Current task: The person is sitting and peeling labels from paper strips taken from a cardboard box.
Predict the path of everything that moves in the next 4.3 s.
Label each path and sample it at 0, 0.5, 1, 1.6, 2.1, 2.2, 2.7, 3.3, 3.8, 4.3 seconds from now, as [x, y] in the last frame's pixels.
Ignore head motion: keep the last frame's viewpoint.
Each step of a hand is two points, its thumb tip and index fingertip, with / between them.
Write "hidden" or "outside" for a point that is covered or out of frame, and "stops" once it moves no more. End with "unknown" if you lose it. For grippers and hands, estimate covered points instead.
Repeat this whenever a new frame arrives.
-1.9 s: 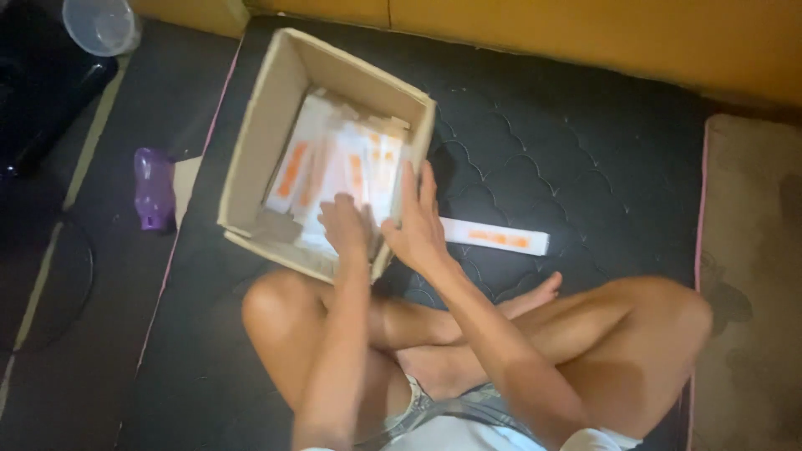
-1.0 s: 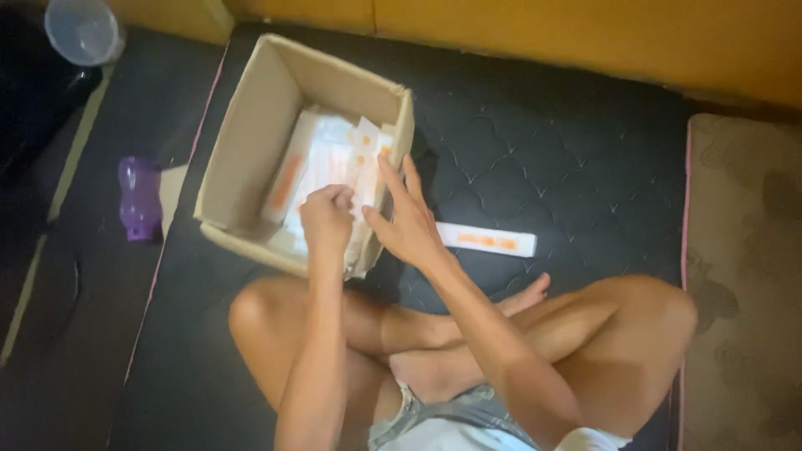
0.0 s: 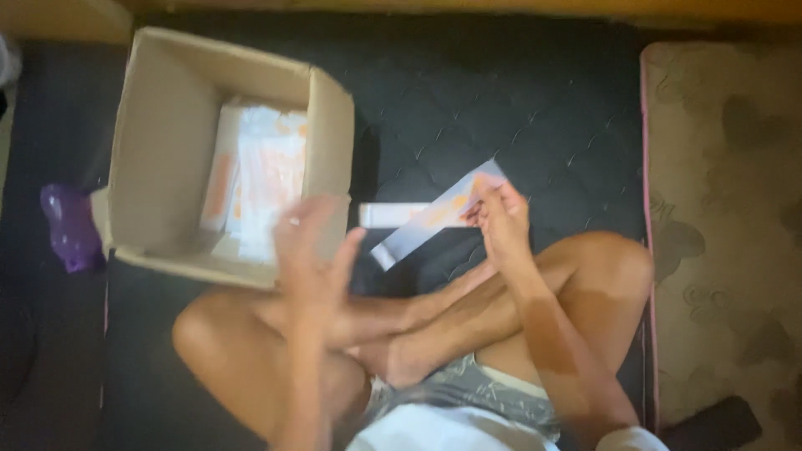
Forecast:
open cardboard box: [232, 160] [214, 163] [220, 154] [194, 163] [199, 166] stops
translucent strip with orange print: [437, 214] [380, 221] [398, 216] [394, 222] [395, 217] [396, 217] [435, 235] [430, 239] [438, 227] [421, 212]
left hand: [359, 229]/[333, 200] [299, 223]/[292, 217] [302, 209]/[292, 182] [294, 210]/[281, 196] [290, 223]/[275, 205] [308, 209]/[262, 181] [424, 221]/[433, 228] [430, 223]/[436, 232] [403, 231]/[405, 242] [352, 208]/[362, 214]
right hand: [482, 184]/[477, 189] [413, 185]/[405, 187] [425, 186]/[417, 188] [426, 186]/[420, 189] [424, 181]/[420, 183] [426, 184]/[421, 188] [431, 226]/[431, 237] [450, 221]/[441, 224] [508, 197]/[494, 200] [499, 192]/[486, 190]

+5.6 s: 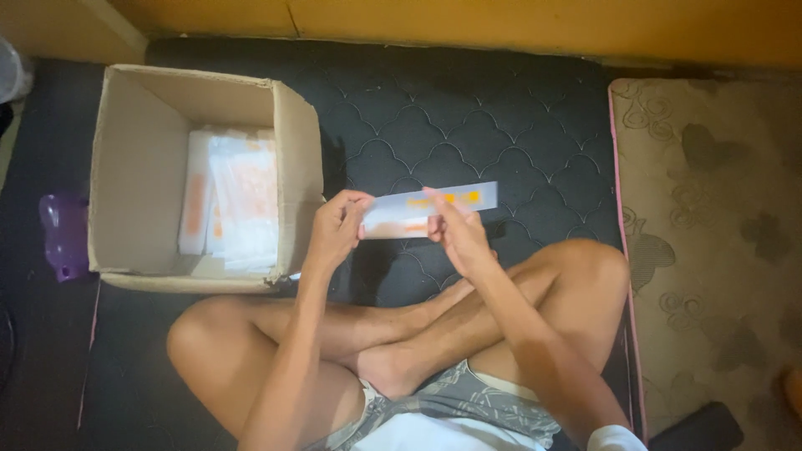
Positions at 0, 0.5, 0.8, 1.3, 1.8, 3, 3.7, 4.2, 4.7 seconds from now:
translucent strip with orange print: [426, 203] [416, 204] [413, 202] [423, 205] [410, 191] [414, 197] [398, 194] [402, 192] [413, 208]
left hand: [365, 200]/[374, 202] [360, 200]/[355, 187] [357, 200]/[359, 199] [367, 206]/[369, 205] [351, 193]/[355, 194] [350, 199]/[367, 194] [331, 196]/[350, 192] [334, 197]/[345, 194] [445, 202]/[437, 207]
right hand: [436, 198]/[426, 190] [448, 203]/[443, 202] [452, 199]/[444, 199] [433, 203]/[421, 215] [469, 188]/[460, 185] [446, 213]/[441, 217] [458, 192]/[452, 193] [476, 185]/[469, 181] [466, 198]/[458, 192]

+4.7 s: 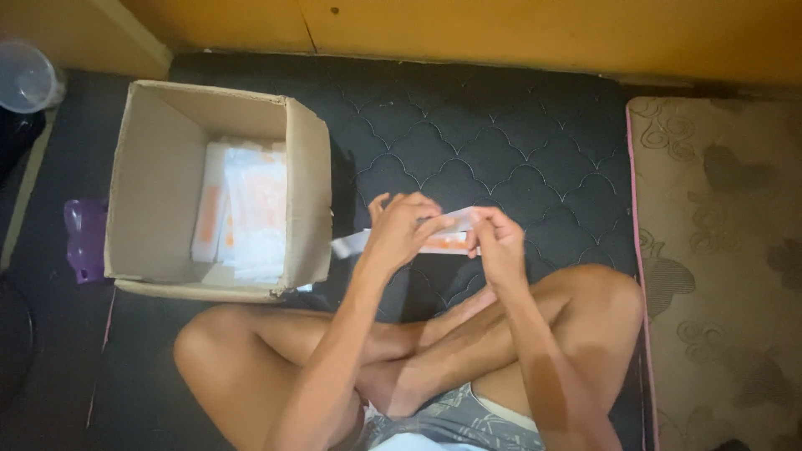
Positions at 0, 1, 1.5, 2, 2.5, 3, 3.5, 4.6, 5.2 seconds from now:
translucent strip with orange print: [420, 225] [406, 207] [409, 243] [412, 228] [427, 234] [446, 223] [466, 233] [425, 224] [409, 243]
left hand: [452, 221]/[444, 225] [407, 236]/[407, 233] [407, 243]/[415, 233] [359, 233]/[360, 225] [389, 214]/[379, 192] [390, 231]/[391, 239] [404, 231]/[411, 233] [364, 237]/[364, 222] [401, 236]/[407, 235]
right hand: [474, 217]/[466, 211] [426, 235]/[424, 216] [435, 257]/[434, 262] [474, 221]/[468, 215] [452, 228]/[445, 227] [490, 210]/[476, 197] [416, 244]/[421, 250] [473, 220]/[489, 188] [430, 248]/[435, 209]

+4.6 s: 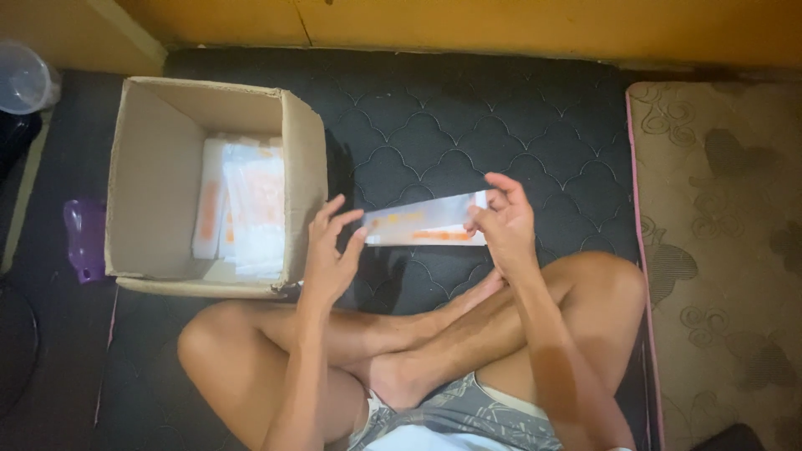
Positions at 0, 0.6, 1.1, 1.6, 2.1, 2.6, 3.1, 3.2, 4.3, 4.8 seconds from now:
translucent strip with orange print: [424, 215] [407, 235] [406, 235] [426, 231] [441, 215] [440, 219] [430, 181] [428, 171] [389, 219] [417, 271]
left hand: [362, 230]/[362, 215] [399, 227]/[406, 227] [403, 231]/[408, 226] [415, 235]/[421, 234] [369, 219]/[380, 217] [366, 226]/[377, 222] [366, 226]/[374, 221] [377, 229]/[384, 223] [425, 235]/[428, 206] [393, 250]/[388, 250]
right hand: [471, 211]/[487, 177] [428, 240]/[433, 200] [414, 241]/[420, 200] [463, 205]/[457, 198] [496, 195]/[490, 193] [434, 210]/[410, 224] [438, 220]/[434, 210] [420, 227]/[418, 216] [441, 230]/[427, 225] [449, 225]/[444, 213]

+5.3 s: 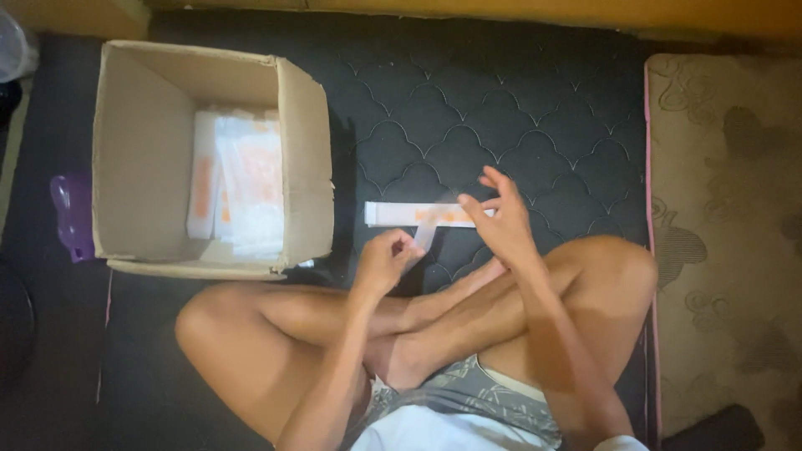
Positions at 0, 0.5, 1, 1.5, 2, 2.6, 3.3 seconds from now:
translucent strip with orange print: [427, 229] [428, 239] [422, 234] [417, 241] [434, 226] [429, 200] [432, 208]
left hand: [422, 255]/[416, 255] [419, 239]/[415, 237] [427, 243]/[407, 190] [412, 221]/[424, 217] [427, 216]/[439, 220] [364, 209]/[377, 207] [379, 204]/[378, 209]
right hand: [463, 201]/[486, 171] [479, 207]/[439, 186] [432, 216]/[428, 209] [435, 217]/[429, 213] [444, 201]/[434, 193] [493, 184]/[490, 167] [483, 205]/[482, 198]

